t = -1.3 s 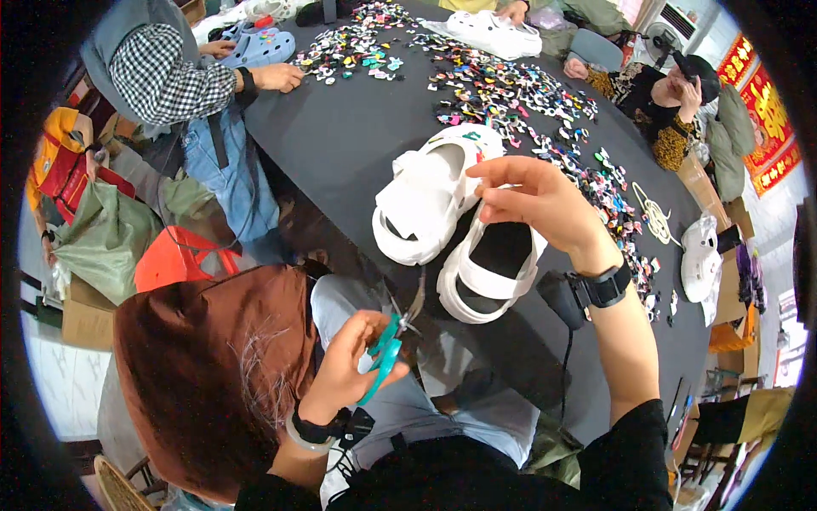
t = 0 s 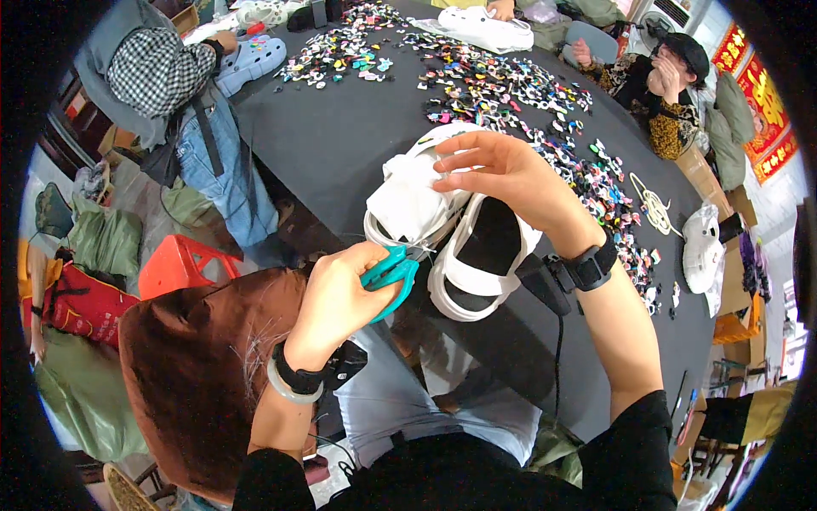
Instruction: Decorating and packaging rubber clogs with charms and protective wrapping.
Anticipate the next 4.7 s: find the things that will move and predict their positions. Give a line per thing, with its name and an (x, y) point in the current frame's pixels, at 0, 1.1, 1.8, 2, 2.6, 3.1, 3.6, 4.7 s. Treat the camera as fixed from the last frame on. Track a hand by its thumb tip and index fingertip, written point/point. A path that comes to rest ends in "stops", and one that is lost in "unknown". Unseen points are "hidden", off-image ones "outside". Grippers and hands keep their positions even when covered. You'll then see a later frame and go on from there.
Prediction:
teal-handled scissors: (401, 264) (399, 269) (397, 272) (399, 267) (330, 305) (250, 371) (249, 387) (313, 418)
white rubber clog with charms: (419, 194) (419, 194) (419, 194) (419, 194) (419, 194) (419, 194) (419, 194) (442, 173)
left hand: (401, 277)/(389, 267) (411, 292)/(392, 268) (410, 296)/(389, 272) (413, 290)/(391, 266) (337, 321)/(324, 306) (255, 380)/(247, 379) (259, 389)/(249, 385) (435, 228)/(435, 209)
right hand: (455, 179)/(439, 154) (449, 187)/(439, 154) (448, 187)/(439, 153) (448, 189)/(439, 153) (484, 172)/(477, 150) (504, 134)/(506, 129) (486, 164)/(498, 157) (528, 128)/(539, 129)

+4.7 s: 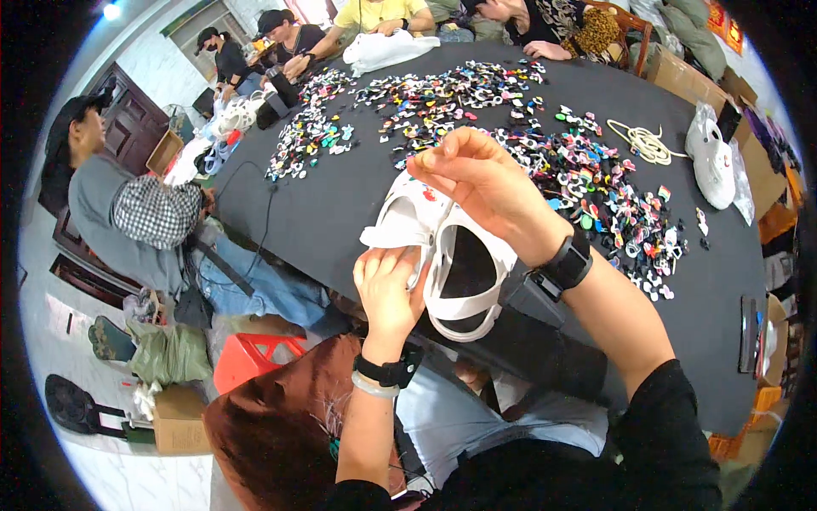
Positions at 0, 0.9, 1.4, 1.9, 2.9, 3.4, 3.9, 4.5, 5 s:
white rubber clog with charms: (406, 224) (402, 242) (409, 228) (399, 231) (400, 228) (402, 227) (404, 245) stops
left hand: (425, 268)/(417, 253) (416, 256)/(412, 247) (400, 253)/(400, 247) (372, 251)/(375, 252) (394, 242)/(387, 242) (395, 241)/(391, 234) (386, 242)/(389, 232) (388, 236)/(389, 228) (393, 239)/(396, 228)
right hand: (436, 161)/(445, 158) (353, 216)/(350, 217) (433, 214)/(436, 197) (408, 210)/(411, 215) (424, 175)/(424, 192) (435, 160)/(435, 176) (373, 210)/(378, 218) (379, 193)/(380, 209) (380, 199)/(379, 216)

